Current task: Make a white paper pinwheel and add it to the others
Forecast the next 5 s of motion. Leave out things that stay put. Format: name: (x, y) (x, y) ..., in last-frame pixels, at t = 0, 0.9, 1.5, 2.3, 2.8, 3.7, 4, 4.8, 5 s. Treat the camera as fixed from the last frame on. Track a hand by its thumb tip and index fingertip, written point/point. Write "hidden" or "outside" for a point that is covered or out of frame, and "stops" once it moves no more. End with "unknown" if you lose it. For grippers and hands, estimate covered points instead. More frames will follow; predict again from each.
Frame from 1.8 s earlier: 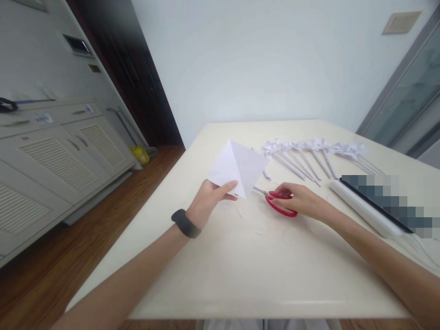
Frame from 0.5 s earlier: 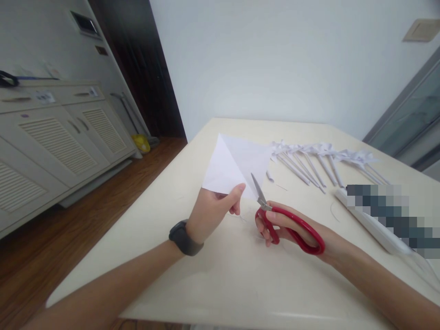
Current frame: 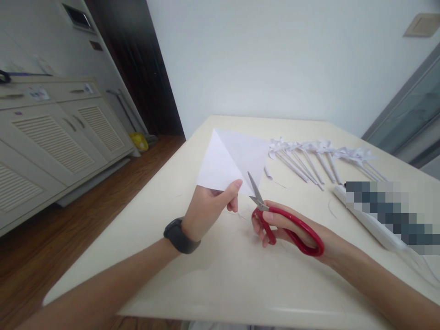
left hand: (241, 183)/(234, 205) (240, 182)/(233, 206) (243, 183)/(238, 205) (242, 186)/(233, 209) (243, 187)/(234, 209) (244, 190)/(230, 214) stops
right hand: (270, 213)/(267, 231) (269, 216)/(274, 228) (266, 214)/(273, 226) (268, 213)/(273, 233) (266, 217)/(273, 235) (267, 212)/(269, 235) (265, 216)/(272, 235) (262, 219)/(272, 239) (259, 224)/(275, 237)

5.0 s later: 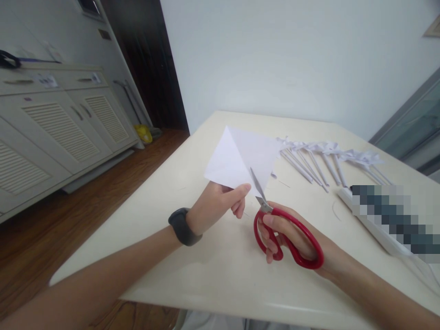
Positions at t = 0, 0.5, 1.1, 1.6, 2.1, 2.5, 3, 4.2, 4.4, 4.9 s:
square white paper sheet: (244, 161) (244, 162) (245, 160) (244, 161) (244, 161) (241, 162) (247, 169) (251, 168) (250, 169) (248, 170)
left hand: (251, 186)/(236, 210) (251, 187)/(235, 211) (251, 185)/(238, 211) (251, 187)/(236, 212) (252, 186)/(236, 212) (250, 184)/(238, 212) (255, 192)/(240, 217) (257, 195)/(243, 221) (258, 196)/(243, 223) (257, 197)/(242, 225)
right hand: (264, 220)/(280, 234) (270, 217)/(281, 236) (266, 220)/(276, 240) (263, 222)/(276, 239) (264, 224)/(275, 242) (265, 216)/(280, 241) (281, 203)/(282, 239) (269, 209)/(285, 242) (269, 210)/(288, 247) (263, 220)/(281, 251)

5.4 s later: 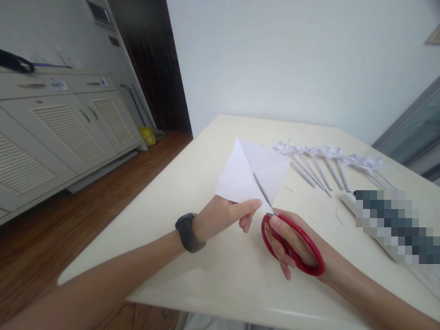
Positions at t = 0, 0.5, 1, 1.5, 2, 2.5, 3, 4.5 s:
square white paper sheet: (252, 172) (254, 173) (229, 156) (261, 202) (272, 181) (269, 177) (239, 151) (249, 160)
red-handled scissors: (280, 224) (280, 224) (276, 233) (302, 193) (314, 186) (311, 190) (289, 207) (279, 224)
left hand: (261, 200)/(244, 227) (258, 191)/(251, 216) (231, 172)/(220, 182) unknown
right hand: (268, 226)/(286, 248) (269, 223)/(282, 243) (262, 236)/(277, 241) (291, 198)/(294, 205) (299, 192)/(305, 195) (298, 194)/(302, 201) (289, 200)/(289, 221) (289, 209)/(266, 241)

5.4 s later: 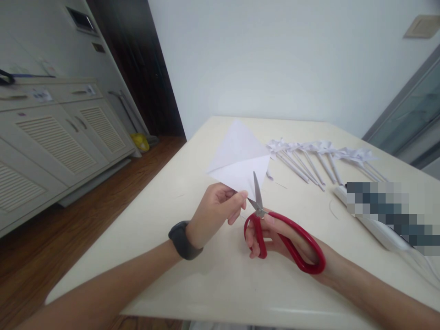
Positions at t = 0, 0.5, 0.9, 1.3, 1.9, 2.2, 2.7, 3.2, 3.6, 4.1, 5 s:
square white paper sheet: (241, 159) (241, 159) (240, 160) (239, 160) (240, 160) (239, 159) (237, 158) (235, 158) (232, 160) (230, 162) (237, 166)
left hand: (248, 192)/(242, 214) (248, 192)/(242, 215) (248, 192)/(242, 214) (249, 192)/(243, 213) (248, 191)/(243, 215) (248, 191)/(241, 216) (247, 190)/(240, 215) (246, 191)/(234, 218) (247, 192)/(237, 218) (242, 188)/(230, 207) (245, 192)/(232, 214)
right hand: (274, 210)/(257, 241) (273, 210)/(258, 237) (278, 209)/(259, 241) (277, 208)/(260, 240) (273, 210)/(260, 241) (271, 211)/(268, 243) (266, 218)/(274, 242) (263, 220)/(275, 240) (259, 226)/(270, 237) (258, 225)/(270, 236) (261, 223)/(274, 238)

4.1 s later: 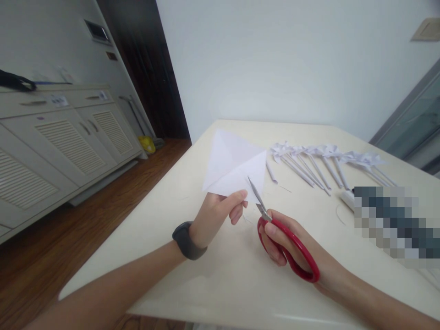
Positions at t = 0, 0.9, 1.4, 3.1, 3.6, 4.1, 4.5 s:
square white paper sheet: (235, 165) (242, 169) (243, 169) hidden (241, 175) (243, 176) (249, 181)
right hand: (263, 228)/(275, 239) (267, 226)/(280, 242) (266, 229)/(279, 245) (270, 220)/(281, 246) (273, 220)/(277, 247) (276, 221)/(277, 252) (287, 219)/(279, 265)

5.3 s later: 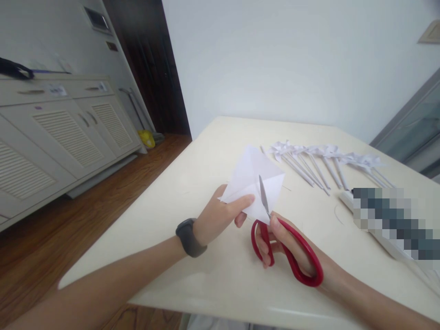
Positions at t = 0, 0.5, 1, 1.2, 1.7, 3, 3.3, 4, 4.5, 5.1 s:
square white paper sheet: (254, 182) (254, 182) (253, 182) (253, 182) (253, 181) (260, 217) (267, 193) (272, 187) (259, 179) (231, 155)
red-handled scissors: (274, 230) (276, 229) (276, 229) (275, 229) (275, 227) (302, 192) (312, 187) (317, 193) (310, 190) (280, 216)
left hand: (254, 195)/(239, 219) (252, 196)/(238, 219) (253, 197)/(237, 221) (253, 198)/(238, 222) (254, 192)/(239, 218) (254, 217)/(266, 210) (265, 221)/(250, 238) (271, 218)/(266, 239) (264, 205)/(247, 232) (244, 180)/(230, 213)
right hand: (285, 214)/(273, 254) (269, 217)/(279, 247) (265, 222)/(280, 252) (262, 225)/(280, 251) (260, 227)/(276, 246) (282, 209)/(282, 206) (289, 197)/(292, 192) (293, 196)/(296, 189) (293, 194)/(292, 201) (292, 211)/(275, 234)

